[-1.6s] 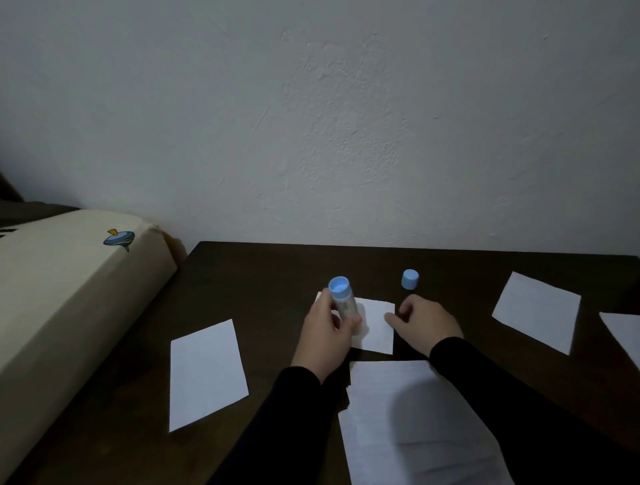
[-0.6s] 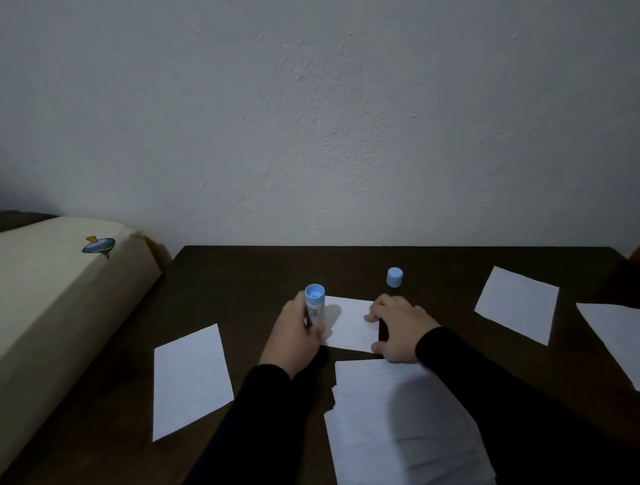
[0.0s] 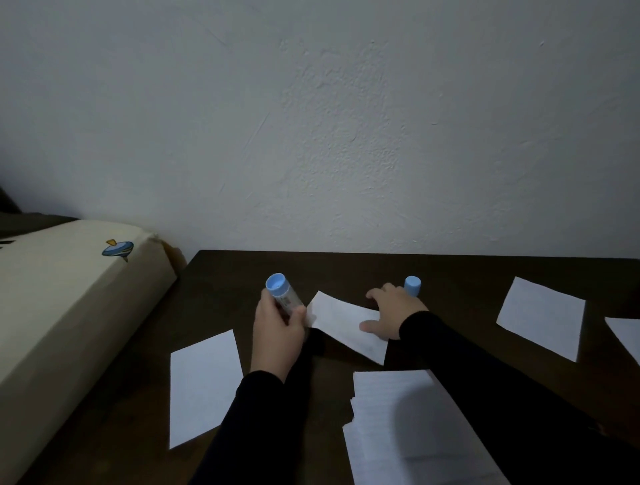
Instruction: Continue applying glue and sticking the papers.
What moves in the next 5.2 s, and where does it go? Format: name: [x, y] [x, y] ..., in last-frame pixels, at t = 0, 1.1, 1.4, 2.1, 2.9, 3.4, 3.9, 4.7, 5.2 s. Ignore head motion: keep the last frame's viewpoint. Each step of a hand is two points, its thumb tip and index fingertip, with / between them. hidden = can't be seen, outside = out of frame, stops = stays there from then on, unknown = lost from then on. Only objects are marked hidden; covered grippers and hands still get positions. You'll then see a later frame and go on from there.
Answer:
blue and white glue stick: [287, 297] [302, 296] [317, 299] [362, 318] [351, 321] [315, 309] [311, 308] stops
small white paper sheet: [350, 327] [369, 323] [378, 323] [366, 326] [366, 326] [366, 326] [366, 326] [384, 330] [409, 339]
left hand: [301, 307]/[285, 285] [317, 306]/[300, 282] [333, 310]/[316, 284] [376, 332]/[373, 310] [360, 337]/[361, 309] [327, 327]/[314, 291] [325, 318]/[310, 296] [329, 310]/[309, 311] [394, 343]/[375, 333]
right hand: [360, 322]/[367, 294] [388, 318]/[398, 312] [398, 317]/[403, 320] [382, 338]/[381, 318] [378, 354]/[375, 325] [377, 355]/[375, 325] [376, 354]/[376, 322] [386, 331]/[403, 318] [449, 336]/[460, 318]

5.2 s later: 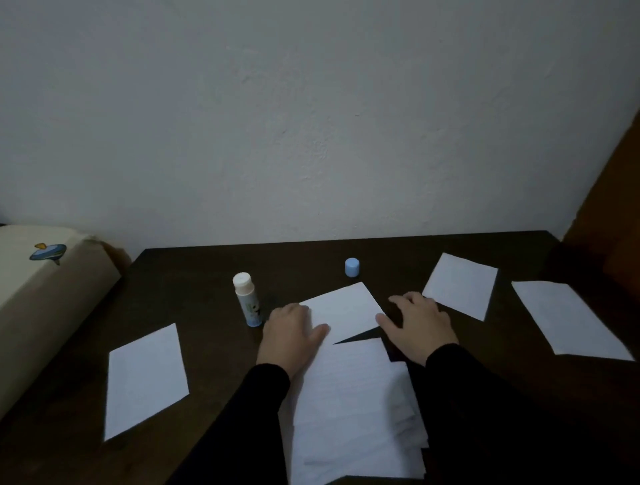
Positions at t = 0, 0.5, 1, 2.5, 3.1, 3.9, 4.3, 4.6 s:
small white paper sheet: [337, 314] [354, 310] [350, 313] [328, 327] [322, 326] [313, 326] stops
small white paper sheet: [461, 285] [459, 285] [434, 294] [361, 292] [347, 325] [324, 311] [320, 319] [323, 321]
left hand: [328, 320]/[313, 313] [331, 320]/[319, 298] [322, 320]/[321, 298] [298, 342]/[286, 317] [301, 324]/[301, 306] [296, 323]/[288, 323] [292, 332]/[282, 321] [288, 336]/[284, 330]
right hand: [377, 310]/[389, 293] [425, 299]/[438, 288] [441, 305]/[466, 288] [381, 305]/[390, 264] [374, 327]/[374, 289] [351, 299]/[356, 293] [344, 306]/[352, 300] [345, 310]/[358, 294]

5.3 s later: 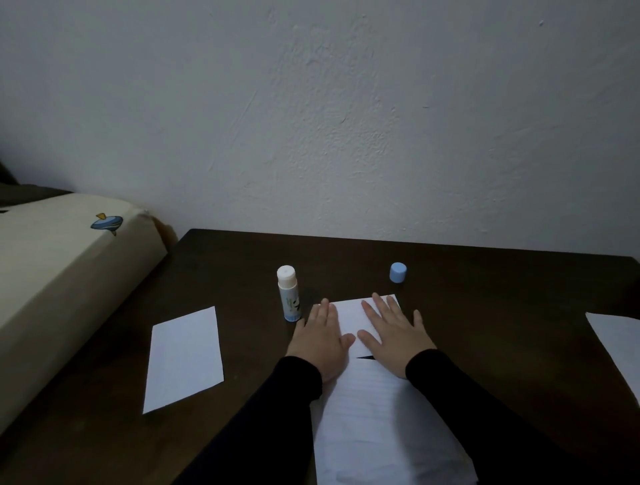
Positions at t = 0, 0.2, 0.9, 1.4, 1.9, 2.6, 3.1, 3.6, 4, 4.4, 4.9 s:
blue and white glue stick: [289, 294] [289, 294] [289, 294] [286, 289] [274, 298] [265, 318] [160, 318] [146, 310] [143, 307] [186, 295] [296, 283]
small white paper sheet: [357, 326] [357, 326] [357, 326] [348, 330] [367, 382] [369, 434] hidden hidden hidden hidden hidden
small white paper sheet: [357, 326] [357, 326] [357, 326] [356, 324] [370, 340] [372, 386] [375, 380] stops
small white paper sheet: [184, 357] [184, 357] [184, 357] [184, 357] [184, 357] [184, 357] [184, 357] [181, 359] [185, 350] [260, 323] [358, 310]
left hand: [351, 330]/[333, 301] [345, 339]/[330, 303] [297, 309]/[277, 306] [298, 290]/[286, 280] [284, 293]/[276, 288] [277, 315]/[267, 306] [170, 314]/[162, 310] [156, 307]/[153, 304] [155, 302]/[148, 299] [195, 293]/[192, 291] [302, 285]/[296, 276]
right hand: [358, 328]/[362, 298] [357, 343]/[372, 303] [365, 316]/[381, 288] [371, 314]/[374, 286] [386, 336]/[388, 309] [373, 380]/[382, 353] [229, 367]/[246, 349] [191, 378]/[233, 346] [211, 361]/[222, 340] [299, 314]/[297, 298] [399, 302]/[402, 285]

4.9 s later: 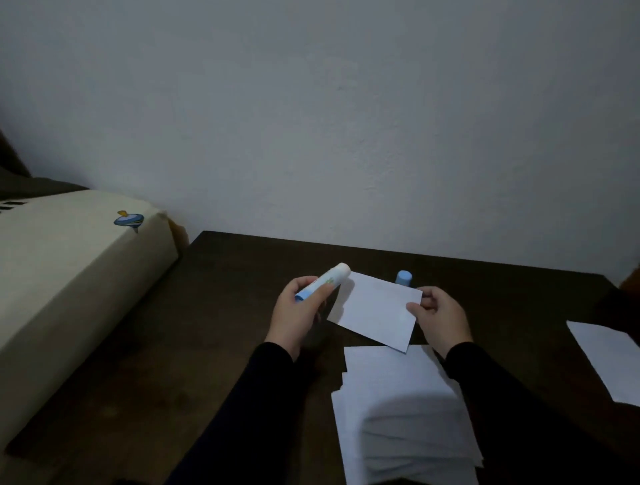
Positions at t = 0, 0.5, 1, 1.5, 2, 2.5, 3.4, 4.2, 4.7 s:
blue and white glue stick: [323, 283] [325, 282] [368, 303] [389, 312] [354, 307] [328, 304] [304, 276] [314, 273] [358, 304]
small white paper sheet: [376, 310] [360, 311] [357, 317] [357, 317] [357, 317] [357, 317] [352, 321] [353, 297] [348, 302]
left hand: [329, 285]/[321, 277] [321, 270]/[326, 281] [376, 310]/[367, 295] [390, 325]/[400, 310] [362, 320]/[364, 295] [334, 317]/[334, 287] [315, 286]/[311, 266] [327, 283]/[320, 261] [365, 315]/[366, 300]
right hand: [410, 305]/[412, 290] [391, 300]/[396, 281] [392, 342]/[383, 310] [391, 335]/[384, 321] [395, 336]/[381, 315] [390, 335]/[383, 301] [357, 318]/[358, 295] [365, 310]/[366, 312] [366, 331]/[362, 304]

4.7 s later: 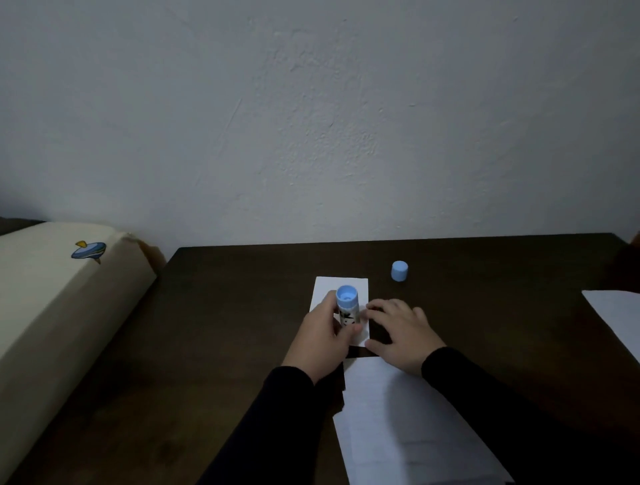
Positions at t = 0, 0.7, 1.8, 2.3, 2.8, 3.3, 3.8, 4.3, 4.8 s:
blue and white glue stick: [349, 310] [314, 309] [271, 284] [278, 283] [294, 282] [307, 287] [338, 301] [339, 305] [298, 300]
left hand: [359, 321]/[358, 304] [324, 319]/[324, 297] [284, 281]/[269, 271] [292, 282]/[274, 266] [309, 284]/[291, 265] [321, 291]/[308, 272] [352, 307]/[343, 291] [347, 316]/[348, 296] [305, 310]/[304, 291]
right hand: [364, 335]/[357, 306] [368, 338]/[356, 309] [333, 302]/[342, 278] [348, 293]/[348, 274] [370, 302]/[375, 308] [363, 313]/[373, 316] [365, 328]/[361, 296] [363, 334]/[361, 298] [367, 337]/[361, 300]

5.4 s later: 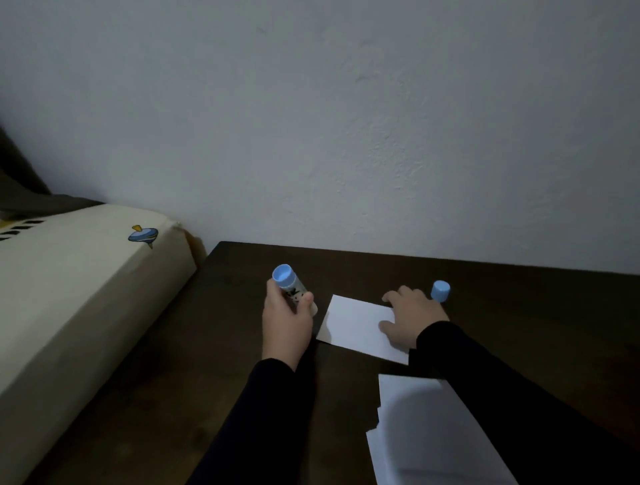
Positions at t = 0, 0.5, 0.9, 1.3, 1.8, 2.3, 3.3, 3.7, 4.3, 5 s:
blue and white glue stick: [295, 290] [298, 289] [322, 286] [386, 311] [423, 336] [372, 323] [336, 311] [335, 304] stops
small white paper sheet: [367, 328] [361, 331] [392, 321] [401, 336] [398, 331] [398, 331] [394, 333] [391, 347] [402, 335] [491, 350]
left hand: [309, 292]/[291, 273] [313, 292]/[299, 275] [337, 291]/[326, 275] [401, 323]/[395, 304] [424, 352]/[436, 338] [381, 336]/[370, 287] [351, 319]/[338, 309] [385, 302]/[373, 305] [384, 356]/[355, 336] [446, 340]/[442, 343]
right hand: [379, 321]/[383, 295] [378, 317]/[383, 312] [412, 318]/[419, 324] [419, 334]/[428, 338] [422, 357]/[417, 327] [425, 357]/[417, 324] [392, 317]/[403, 292] [428, 314]/[436, 305] [416, 329]/[424, 323] outside

